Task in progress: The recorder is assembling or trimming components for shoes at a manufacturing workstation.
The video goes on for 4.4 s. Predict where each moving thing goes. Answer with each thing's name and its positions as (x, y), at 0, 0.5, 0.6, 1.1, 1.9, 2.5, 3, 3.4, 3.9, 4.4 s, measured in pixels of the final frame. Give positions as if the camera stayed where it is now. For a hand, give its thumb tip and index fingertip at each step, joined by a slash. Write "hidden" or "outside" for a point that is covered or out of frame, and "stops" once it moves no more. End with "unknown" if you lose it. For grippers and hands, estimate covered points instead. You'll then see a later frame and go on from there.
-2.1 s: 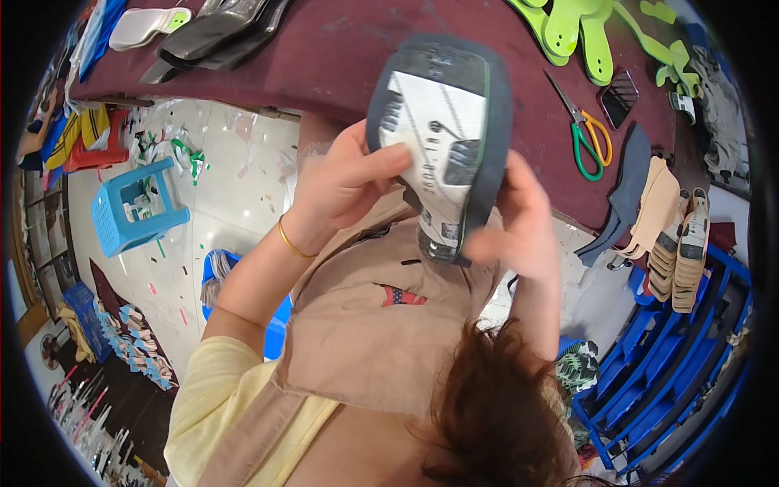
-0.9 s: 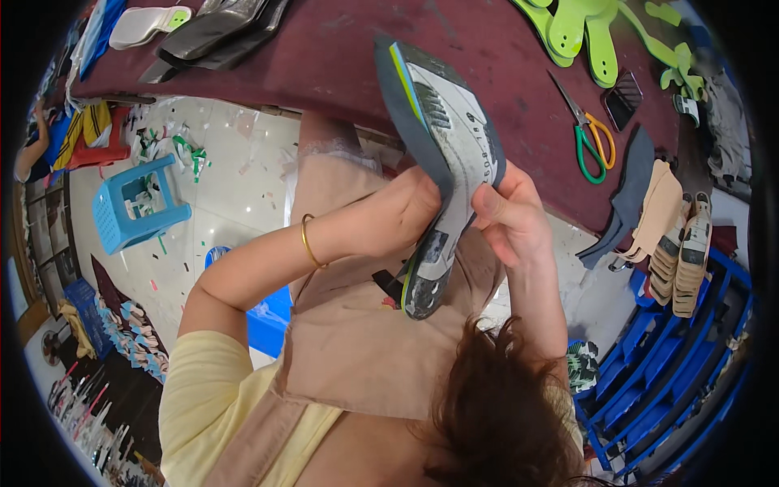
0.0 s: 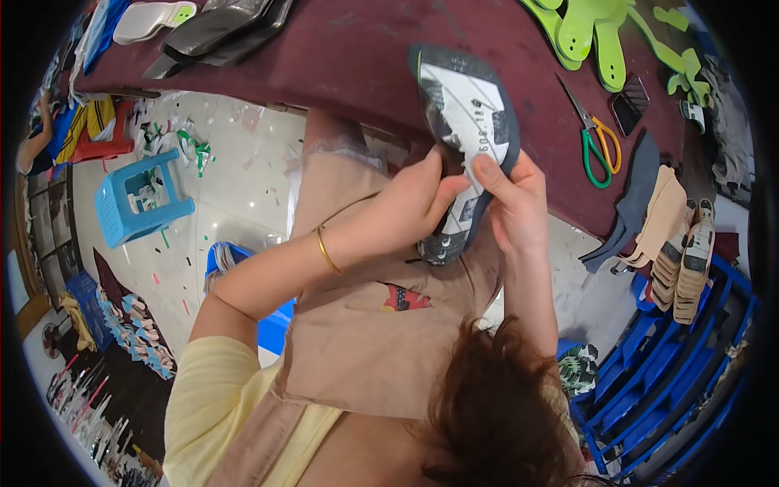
shoe insole wrapped in dark metallic leather: (469, 152) (458, 161) (456, 159) (410, 122) (414, 139) (416, 128) (423, 79) (404, 94) (400, 104) (414, 94)
left hand: (464, 186)/(458, 159) (469, 154)/(484, 129) (472, 174)/(494, 129) (457, 142)/(473, 120) (448, 178)/(467, 89) (449, 180)/(461, 138) (408, 41)/(469, 42) (337, 54)/(426, 63) (338, 71)/(426, 71) (436, 131)/(447, 101)
right hand: (483, 157)/(476, 136) (473, 182)/(462, 156) (482, 184)/(465, 158) (452, 165)/(456, 133) (464, 136)/(436, 122) (465, 137)/(484, 156) (468, 156)/(485, 113) (456, 181)/(463, 141) (457, 190)/(461, 154) (455, 150)/(483, 152)

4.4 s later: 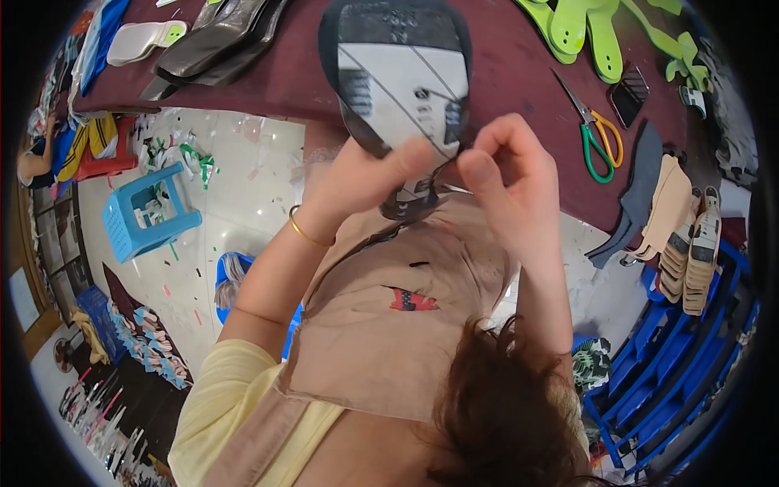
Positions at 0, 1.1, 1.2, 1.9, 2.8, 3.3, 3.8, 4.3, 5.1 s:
shoe insole wrapped in dark metallic leather: (405, 103) (405, 121) (405, 121) (408, 136) (368, 124) (425, 88) (418, 82) stops
left hand: (428, 141)/(440, 108) (426, 158)/(429, 141) (422, 156)/(429, 141) (403, 125)/(441, 128) (289, 84)/(371, 40) (447, 83)/(439, 77) (449, 82)/(442, 78) (450, 84)/(444, 81) (451, 104)/(446, 81)
right hand: (450, 159)/(479, 158) (449, 165)/(461, 183) (452, 169)/(463, 188) (484, 136)/(462, 161) (422, 228)/(428, 174) (482, 130)/(482, 113) (508, 115)/(508, 104) (477, 88)/(489, 85) (477, 124)/(493, 118)

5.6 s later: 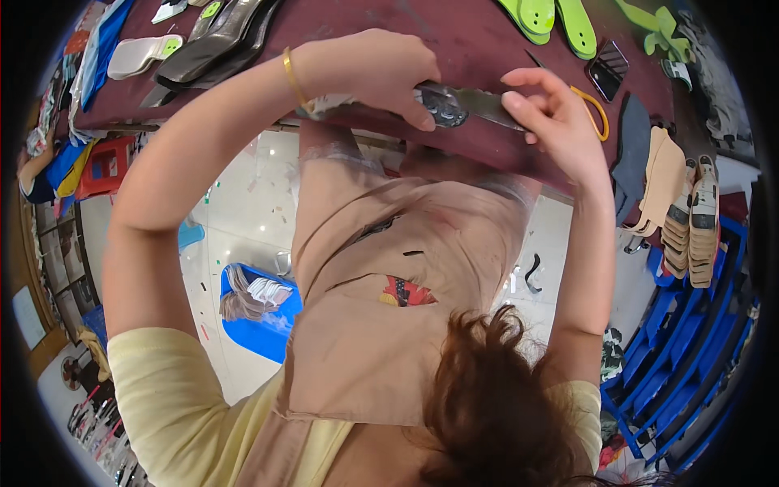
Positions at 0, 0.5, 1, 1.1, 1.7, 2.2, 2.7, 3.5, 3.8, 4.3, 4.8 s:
shoe insole wrapped in dark metallic leather: (420, 102) (381, 75) (369, 53) (372, 53) (371, 50) (367, 53) (372, 50) (372, 50) (374, 50) (405, 81) (386, 106)
left hand: (421, 122)/(409, 94) (401, 96)/(394, 66) (438, 57)/(421, 45) (436, 50)/(421, 44) (428, 48)/(418, 47) (434, 54)/(443, 46) (432, 57)/(439, 50) (441, 55)/(441, 47) (446, 58)/(444, 48) (422, 92)/(406, 68) (411, 102)/(406, 90)
right hand: (506, 98)/(508, 86) (489, 76)/(501, 80) outside (542, 0)/(539, 3) (505, 66)/(509, 61) (480, 52)/(476, 48) (448, 47)/(448, 46) (463, 60)/(473, 61) (460, 65)/(474, 66) (529, 79)/(530, 73) (455, 109)/(459, 109)

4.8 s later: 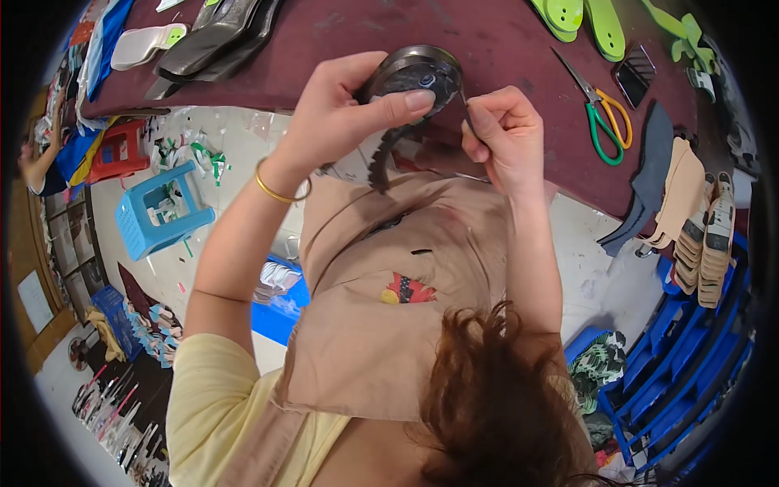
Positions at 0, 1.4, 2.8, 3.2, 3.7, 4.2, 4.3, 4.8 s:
shoe insole wrapped in dark metallic leather: (399, 103) (364, 196) (413, 183) (401, 137) (406, 148) (401, 191) (400, 186) (393, 190)
scissors with green and orange handles: (598, 107) (545, 153) (530, 68) (544, 56) stops
left hand: (426, 102)/(421, 87) (398, 51)/(422, 87) (397, 48)/(430, 70) (364, 46)/(416, 54) (373, 48)/(432, 73) (404, 51)/(445, 86) (405, 57)/(450, 95) (439, 85)/(462, 113)
right hand: (473, 110)/(478, 110) (526, 177)/(546, 107) (505, 70)/(539, 37) (410, 105)/(462, 111) (458, 68)/(471, 88) (414, 80)/(442, 106) (449, 66)/(443, 98) (455, 75)/(455, 90)

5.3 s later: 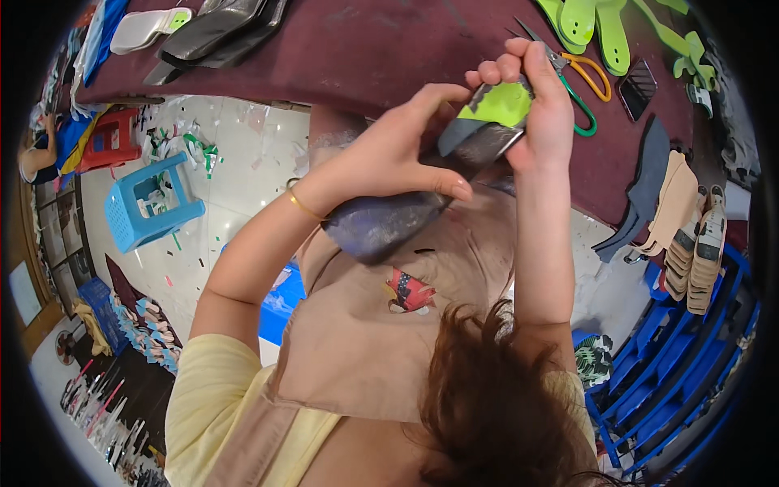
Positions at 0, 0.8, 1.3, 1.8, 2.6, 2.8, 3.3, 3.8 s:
shoe insole wrapped in dark metallic leather: (432, 177) (447, 164) (449, 144) (386, 78) (380, 72) (385, 76) (226, 3) outside
scissors with green and orange handles: (575, 73) (575, 73) (575, 73) (575, 67) (415, 30) (439, 23) (537, 40) (537, 52)
left hand: (466, 157)/(465, 108) (478, 84)/(495, 128) (461, 84)/(477, 110) (461, 94)/(467, 49) (345, 60)/(327, 42) (351, 63)/(333, 47) (211, 0)/(164, 15) (400, 82)/(395, 54)
right hand: (541, 47)/(505, 47) (575, 55)/(520, 22) (470, 93)/(448, 71) (572, 72)/(579, 78) (471, 12)/(438, 35) (455, 21)/(426, 44) (520, 49)/(543, 44) (568, 164)/(556, 158)

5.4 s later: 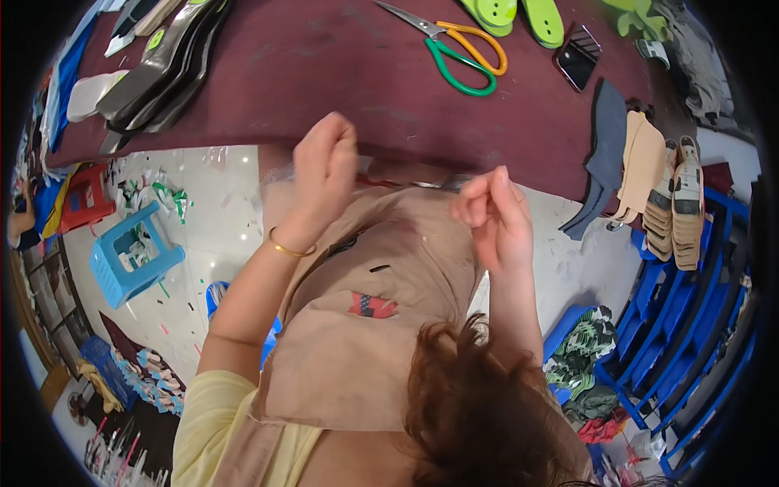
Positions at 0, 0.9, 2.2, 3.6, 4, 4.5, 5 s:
dark blue-gray leather cover piece: (605, 149) (605, 149) (605, 149) (628, 153) (619, 421) (499, 112) (341, 45)
left hand: (344, 141)/(345, 145) (470, 208)/(482, 195) (304, 356)/(319, 340) (608, 128)/(608, 110) (611, 151)/(615, 119) (441, 67)/(493, 82) outside
right hand: (505, 175)/(472, 174) (520, 179)/(531, 140) (601, 107)/(611, 112) (628, 200)/(628, 199) (620, 449)/(631, 441) (484, 164)/(486, 128) (412, 130)/(412, 99)

